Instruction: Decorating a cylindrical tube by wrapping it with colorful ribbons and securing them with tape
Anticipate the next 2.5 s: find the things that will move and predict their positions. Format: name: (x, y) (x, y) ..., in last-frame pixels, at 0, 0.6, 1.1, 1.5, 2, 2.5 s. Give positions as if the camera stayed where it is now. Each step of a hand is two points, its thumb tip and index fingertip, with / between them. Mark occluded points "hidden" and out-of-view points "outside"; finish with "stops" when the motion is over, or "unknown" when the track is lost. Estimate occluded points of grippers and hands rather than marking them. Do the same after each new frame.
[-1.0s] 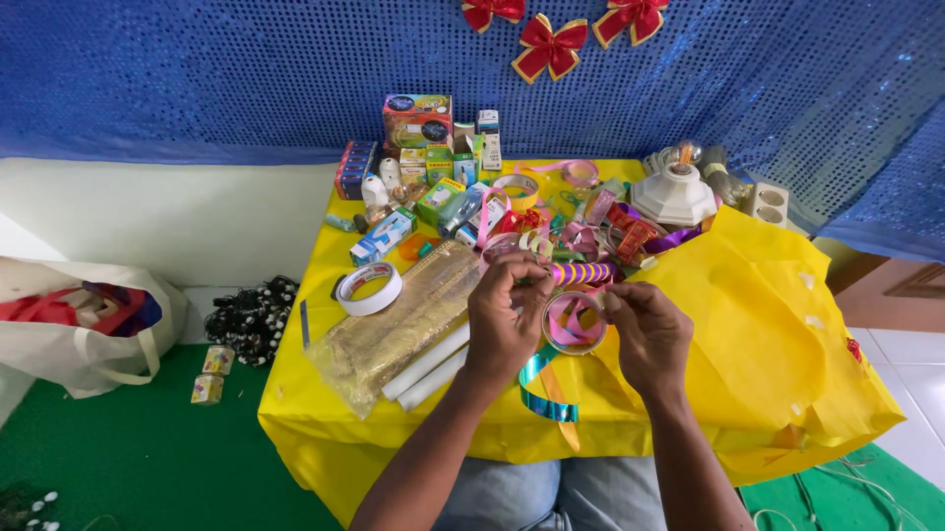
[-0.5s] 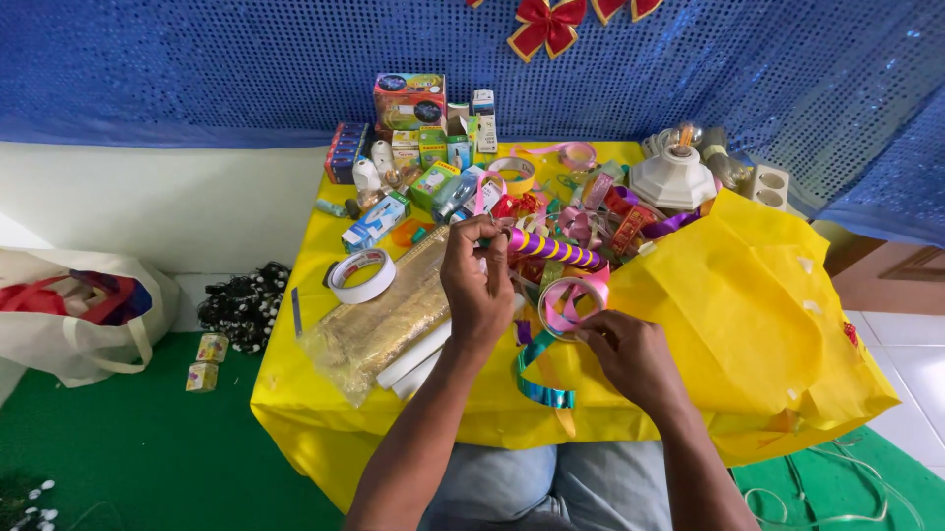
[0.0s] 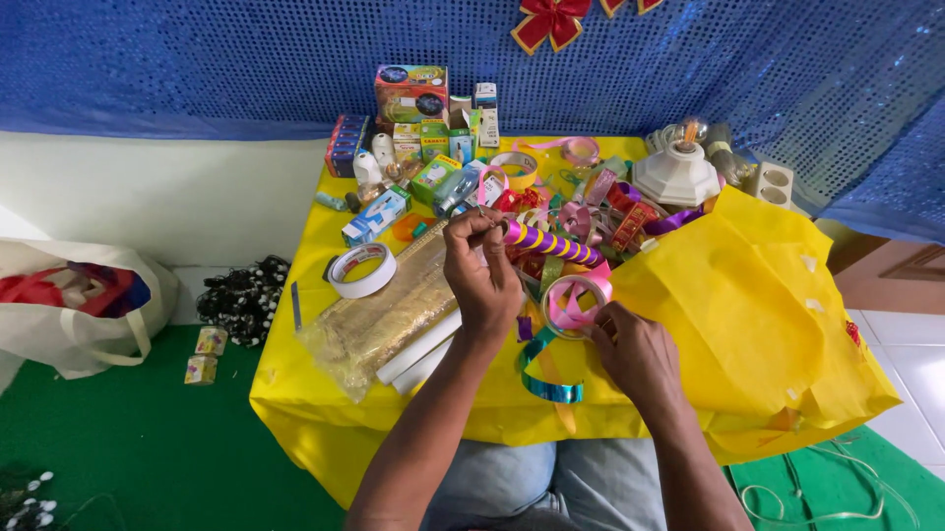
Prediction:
purple and yellow striped tube: (551, 243) (588, 227) (608, 192) (609, 184) (624, 180) (620, 168)
left hand: (494, 227)/(491, 226) (574, 180)/(571, 179) (602, 123)/(610, 119) (608, 102)/(614, 104) (628, 111)/(622, 90) (628, 108)/(614, 99)
right hand: (594, 332)/(597, 324) (602, 233)/(605, 223) (631, 128)/(626, 109) (624, 117)/(622, 104) (648, 103)/(637, 112) (633, 87)/(625, 104)

